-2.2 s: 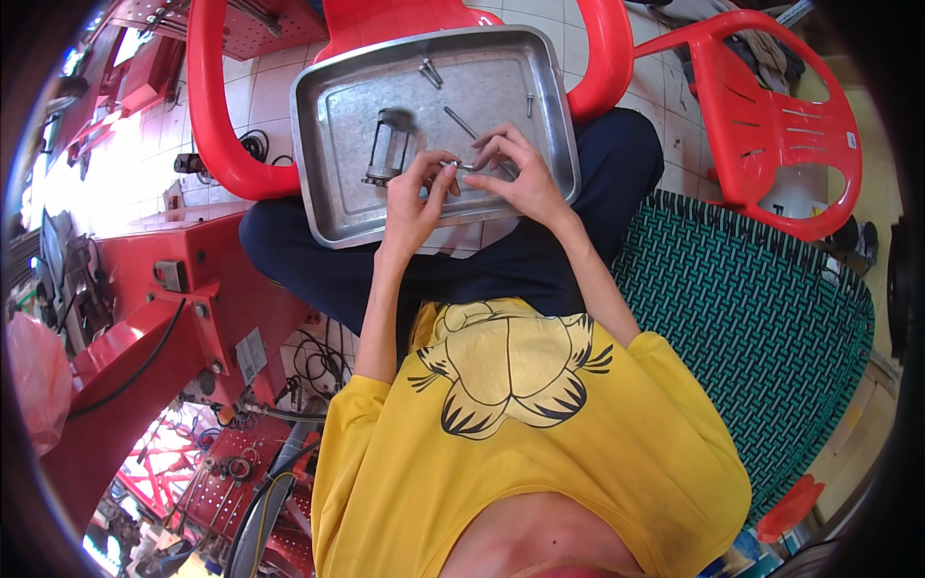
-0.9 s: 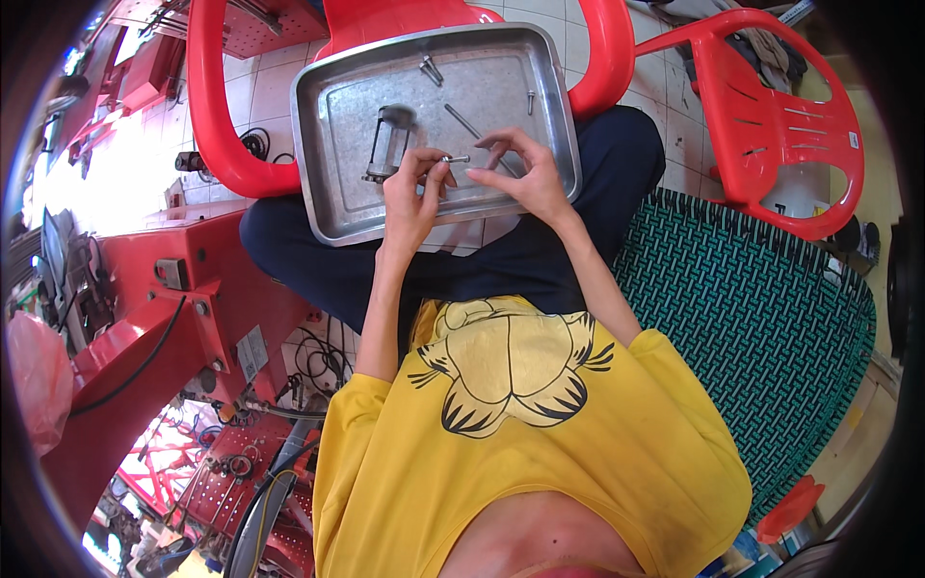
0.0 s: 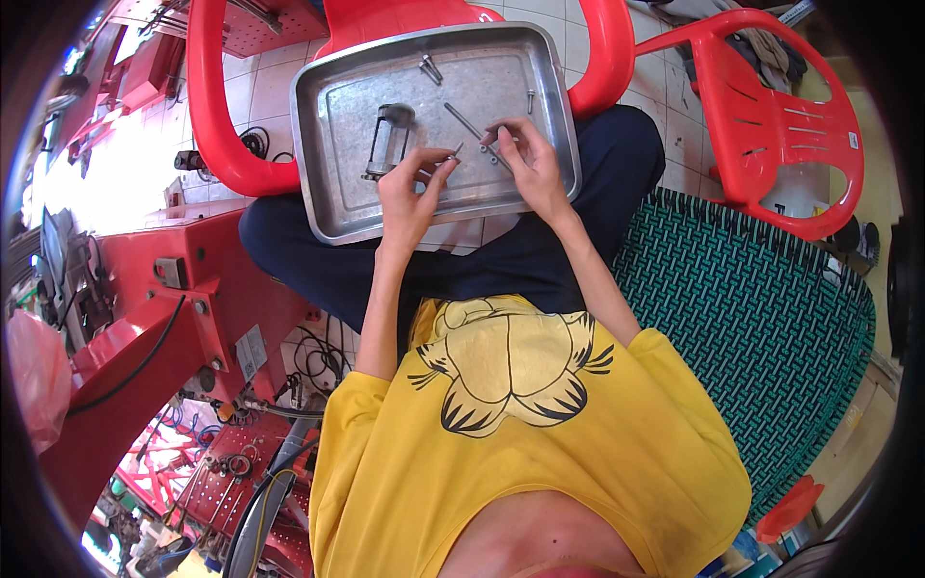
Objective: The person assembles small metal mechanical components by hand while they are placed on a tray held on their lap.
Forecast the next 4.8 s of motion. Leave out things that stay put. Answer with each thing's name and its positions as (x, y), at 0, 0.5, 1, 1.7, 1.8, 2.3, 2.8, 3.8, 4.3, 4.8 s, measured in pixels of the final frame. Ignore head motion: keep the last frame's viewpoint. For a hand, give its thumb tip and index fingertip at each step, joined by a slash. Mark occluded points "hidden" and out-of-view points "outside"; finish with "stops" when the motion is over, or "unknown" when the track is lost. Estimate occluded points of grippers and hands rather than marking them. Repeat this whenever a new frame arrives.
small silver bolt: (457, 150) (468, 163) (470, 160) (448, 109) stops
small silver bolt: (530, 101) (530, 101) (530, 101) (498, 132) (494, 137) (469, 162) (459, 166) (476, 161) stops
left hand: (449, 162)/(445, 157) (469, 181)/(460, 175) (466, 176)/(458, 166) (465, 170)/(456, 159) (464, 169)/(455, 158) (460, 167)/(459, 155) (459, 170)/(453, 157) (457, 170)/(448, 162) stops
right hand: (496, 133)/(487, 132) (495, 135)/(489, 133) (485, 142)/(485, 130) (509, 112)/(520, 94) (508, 111)/(521, 92) (479, 161)/(479, 135) (469, 167)/(470, 159) (490, 149)/(484, 139) stops

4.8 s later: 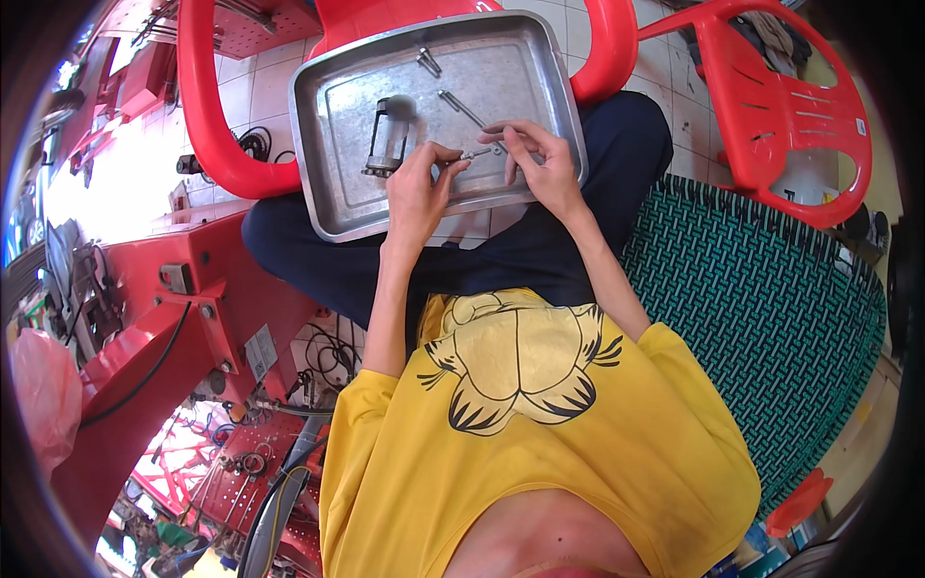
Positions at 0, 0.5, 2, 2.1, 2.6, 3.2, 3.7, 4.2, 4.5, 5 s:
left hand: (465, 161)/(451, 157) (464, 161)/(450, 157) (457, 158)/(449, 151) (455, 157)/(447, 150) (448, 156)/(445, 148) stops

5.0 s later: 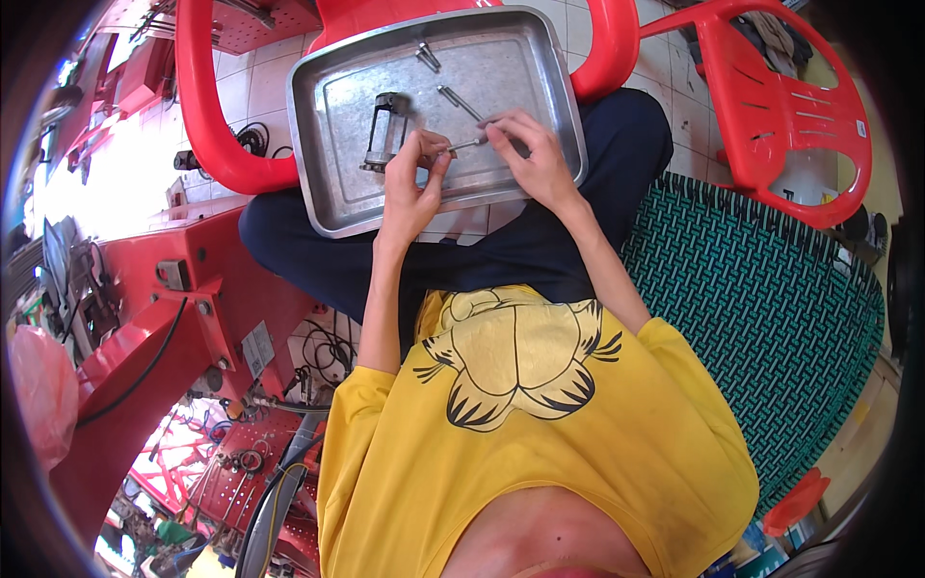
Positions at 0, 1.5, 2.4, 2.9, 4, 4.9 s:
small silver bolt: (465, 144) (456, 152) (432, 111) (432, 111) hidden hidden
dark cylindrical metal cage: (386, 131) (386, 131) (388, 131) (398, 136) (400, 133) (481, 136)
thick silver bolt: (429, 55) (429, 55) (429, 55) (429, 55) (429, 58) (495, 98)
left hand: (444, 154)/(437, 154) (470, 164)/(462, 141) (418, 146)/(369, 120) (422, 153)/(374, 127) (435, 149)/(372, 102) (503, 163)/(464, 104)
right hand: (488, 134)/(485, 130) (497, 136)/(506, 110) (493, 140)/(502, 108) (494, 149)/(504, 113) (432, 74)/(445, 60) (495, 104)/(484, 92)

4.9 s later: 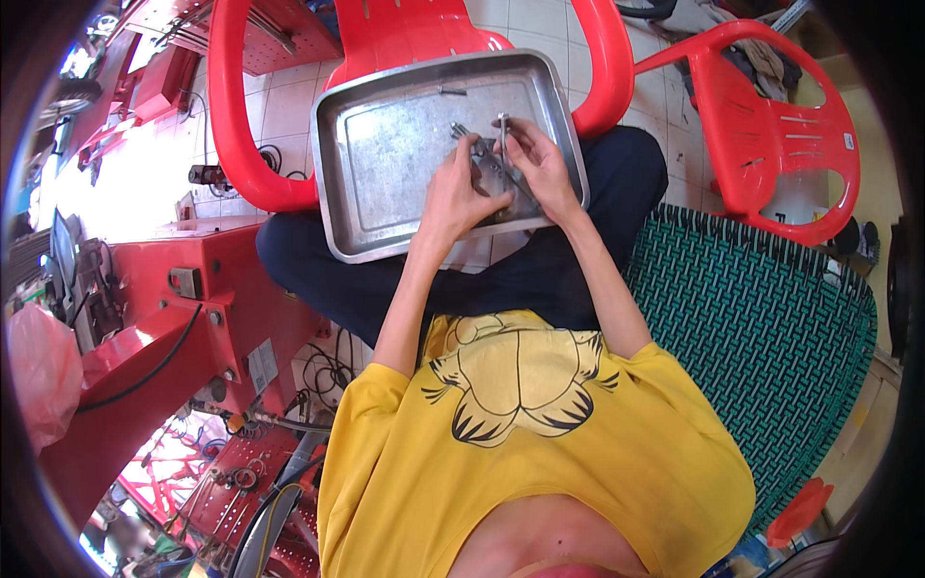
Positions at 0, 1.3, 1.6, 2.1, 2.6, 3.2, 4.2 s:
thick silver bolt: (503, 134) (485, 137) (485, 136) (486, 136) (487, 136) (482, 140) (491, 140)
left hand: (508, 196)/(473, 140) (496, 176)/(463, 135) stops
right hand: (502, 140)/(492, 129) (475, 145)/(487, 131) (475, 152)/(485, 132) (467, 147)/(491, 137) (481, 143)/(488, 120) (486, 141)/(490, 129) (479, 151)/(479, 124)

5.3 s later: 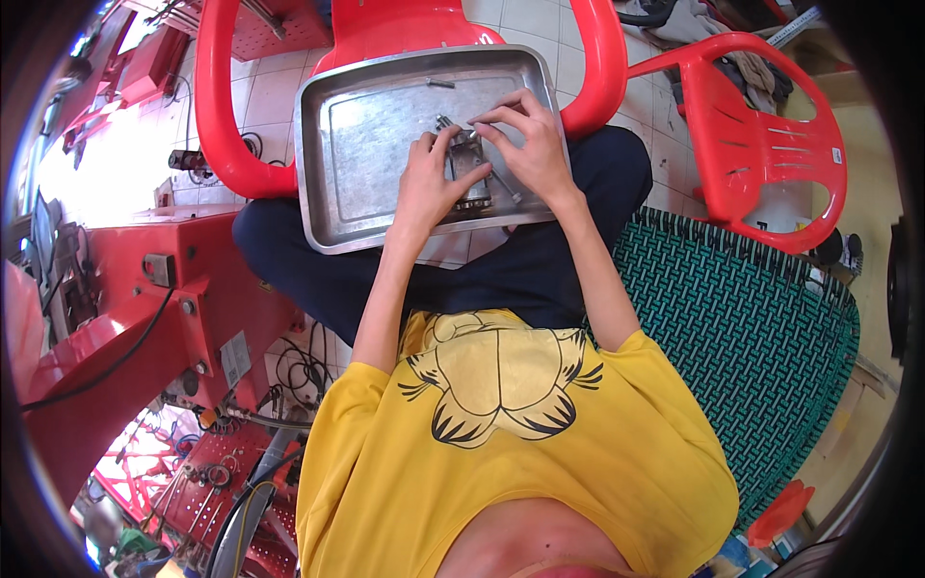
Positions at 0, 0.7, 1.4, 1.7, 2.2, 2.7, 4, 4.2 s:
dark cylindrical metal cage: (468, 171) (474, 169) (471, 170) (445, 160) (452, 157) (442, 161) (450, 164) (451, 166)
thick silver bolt: (476, 130) (482, 133) (490, 143) (488, 154) (489, 153) (478, 139) (489, 156) (493, 157)
left hand: (488, 171)/(456, 132) (476, 156)/(459, 133) (467, 161)/(455, 145) (457, 174)/(451, 161) (466, 175)/(443, 144) (466, 174)/(443, 133) (469, 187)/(456, 140) (468, 188)/(455, 141)
right hand: (476, 131)/(484, 115) (478, 126)/(505, 127) (496, 124)/(509, 151) (504, 141)/(502, 175) (499, 132)/(502, 160) (488, 134)/(485, 139) (505, 145)/(502, 164) (511, 143)/(504, 158)

